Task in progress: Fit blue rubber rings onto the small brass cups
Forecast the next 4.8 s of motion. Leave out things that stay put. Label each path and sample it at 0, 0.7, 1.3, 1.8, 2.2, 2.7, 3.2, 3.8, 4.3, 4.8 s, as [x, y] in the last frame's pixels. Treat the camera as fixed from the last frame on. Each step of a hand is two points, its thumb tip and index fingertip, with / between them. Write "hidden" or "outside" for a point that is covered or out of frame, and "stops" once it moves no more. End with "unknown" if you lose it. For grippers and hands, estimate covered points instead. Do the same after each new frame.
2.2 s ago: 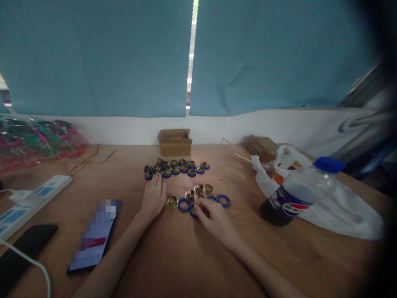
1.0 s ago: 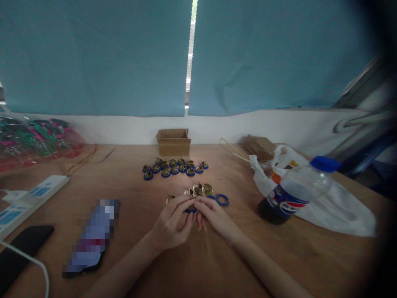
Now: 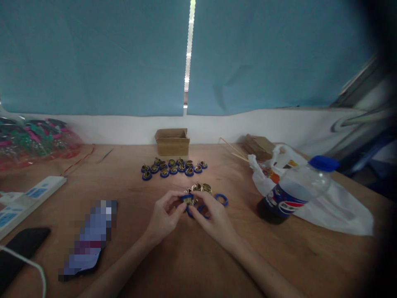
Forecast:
blue rubber ring: [187, 199] [187, 199] [187, 201] [185, 201] [185, 202] [184, 203] [184, 203] [180, 196] [184, 199] [189, 207]
small brass cup: [189, 201] [189, 202] [188, 203] [187, 204] [187, 204] [185, 205] [184, 206] [180, 199] [185, 197] [191, 205]
left hand: [186, 203]/[186, 196] [189, 209]/[189, 193] [190, 213]/[190, 197] [191, 214]/[189, 197] [191, 216]/[190, 196] [193, 217]/[192, 199] [192, 215]/[191, 201] [187, 205]/[186, 192] [186, 206]/[187, 189] [189, 209]/[188, 203]
right hand: [192, 206]/[190, 195] [193, 205]/[192, 197] [192, 207]/[193, 199] [192, 207]/[191, 199] [192, 205]/[191, 199] [191, 206]/[193, 203] [192, 207]/[192, 207] [194, 202]/[190, 200] [191, 201]/[190, 198] [193, 208]/[194, 208]

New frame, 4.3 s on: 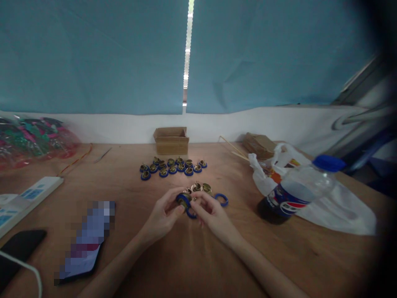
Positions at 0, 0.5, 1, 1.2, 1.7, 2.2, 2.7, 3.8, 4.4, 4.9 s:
blue rubber ring: [183, 200] [189, 209] [190, 210] [190, 210] [189, 207] [186, 208] [172, 196] hidden [176, 197] [176, 197]
small brass cup: [185, 198] [191, 206] [192, 207] [192, 206] [192, 204] [192, 201] [200, 192] [188, 204] [186, 210] [185, 210]
left hand: [186, 207]/[187, 189] [189, 210]/[188, 204] [190, 213]/[186, 207] [188, 211]/[184, 208] [186, 209]/[189, 197] [186, 207]/[185, 202] [169, 190]/[170, 190] [189, 217]/[192, 196] [186, 218]/[191, 203] [188, 219]/[191, 203]
right hand: [190, 202]/[190, 199] [192, 209]/[194, 209] [193, 208]/[197, 209] [193, 207]/[197, 207] [193, 205]/[197, 206] [193, 202]/[198, 205] [202, 191]/[212, 197] [190, 204]/[195, 211] [188, 211]/[194, 221] [188, 210]/[195, 223]

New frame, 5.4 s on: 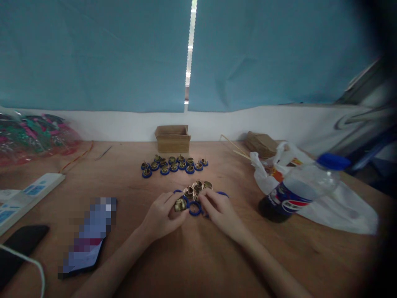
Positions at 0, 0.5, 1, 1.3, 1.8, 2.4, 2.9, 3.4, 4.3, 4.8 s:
small brass cup: [181, 204] [178, 217] [181, 216] stops
blue rubber ring: [146, 174] [146, 174] [146, 174] [146, 174] [148, 176] [153, 175] [186, 186] [184, 191] [181, 193] [182, 196]
small brass cup: [146, 171] [146, 171] [146, 171] [146, 171] [149, 173] [152, 173] [184, 190] stops
left hand: [185, 210]/[185, 194] [183, 220]/[181, 214] [178, 201]/[178, 199] [153, 179]/[154, 170] [154, 180]/[155, 174] [154, 178]/[154, 169] [181, 199]/[183, 190] [179, 199]/[184, 186] [178, 201]/[178, 194] [176, 203]/[179, 192]
right hand: [199, 195]/[200, 205] [202, 204]/[200, 207] [204, 201]/[203, 206] [208, 198]/[206, 201] [193, 215]/[190, 221] [186, 201]/[177, 197] [189, 197]/[185, 197] [193, 194]/[185, 194] [191, 199]/[187, 190] [190, 201]/[189, 194]

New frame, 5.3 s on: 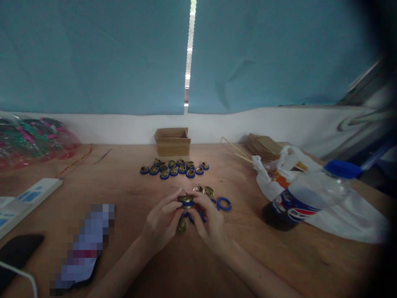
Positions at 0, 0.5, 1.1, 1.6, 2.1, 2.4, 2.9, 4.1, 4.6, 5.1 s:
blue rubber ring: [187, 203] [183, 204] [182, 204] [186, 207] [184, 206] [181, 208] [181, 202] stops
small brass cup: [187, 199] [183, 199] [182, 200] [186, 203] [183, 200] [183, 193] [191, 184] [184, 202] stops
left hand: [179, 212]/[182, 204] [174, 208]/[177, 199] [175, 205]/[173, 200] [180, 211]/[178, 206] [175, 206]/[176, 204] [173, 202]/[177, 201] [172, 195]/[177, 190] [187, 211]/[189, 194] [182, 206]/[185, 195] [183, 207]/[184, 195]
right hand: [193, 207]/[191, 200] [190, 210]/[187, 202] [190, 211]/[184, 201] [191, 210]/[188, 199] [185, 211]/[186, 210] [195, 195]/[188, 194] [192, 206]/[184, 192] [194, 206]/[187, 200] [192, 203]/[186, 195] [189, 198]/[189, 206]

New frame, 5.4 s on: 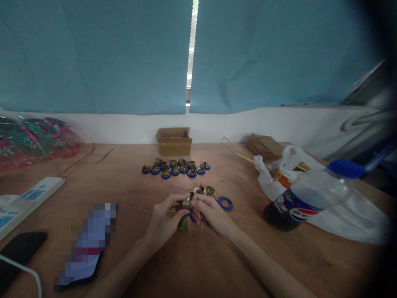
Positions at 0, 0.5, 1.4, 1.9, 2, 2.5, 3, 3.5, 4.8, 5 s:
small brass cup: [187, 203] [170, 187] [160, 199] stops
blue rubber ring: [166, 175] [166, 175] [166, 175] [167, 175] [167, 175] [188, 199] [185, 195] [186, 197] stops
small brass cup: [166, 173] [166, 173] [166, 173] [174, 184] [175, 187] [184, 200] stops
left hand: [186, 209]/[187, 198] [171, 192]/[170, 183] [153, 185]/[155, 185] [168, 170]/[166, 168] [167, 169]/[166, 168] [180, 194]/[179, 198] [186, 200]/[187, 193] [194, 214]/[189, 194] [194, 210]/[187, 194] [194, 209]/[187, 194]
right hand: [190, 200]/[196, 212] [199, 186]/[205, 201] [192, 207]/[195, 213] [191, 207]/[195, 213] [191, 207]/[195, 214] [188, 203]/[191, 210] [192, 203]/[189, 194] [193, 202]/[193, 198] stops

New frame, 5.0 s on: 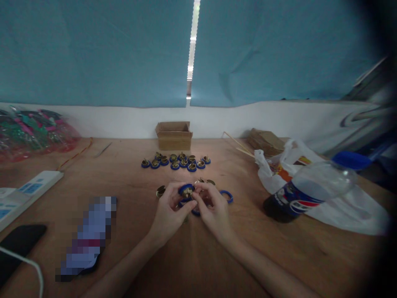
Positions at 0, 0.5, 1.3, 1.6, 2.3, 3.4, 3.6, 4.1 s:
small brass cup: [187, 194] [187, 194] [188, 198] [188, 198] [185, 197] [187, 195] [190, 189] [195, 187]
left hand: [196, 202]/[189, 186] [195, 202]/[188, 187] [194, 206]/[189, 192] [194, 206]/[191, 190] [192, 205]/[191, 189] [182, 194]/[187, 189] [179, 191]/[183, 187] [177, 197]/[185, 185]
right hand: [195, 193]/[193, 188] [195, 194]/[192, 190] [194, 197]/[192, 192] [195, 197]/[194, 194] [194, 200]/[192, 200] [189, 193]/[192, 195] [192, 189]/[196, 195] [192, 191]/[200, 193]

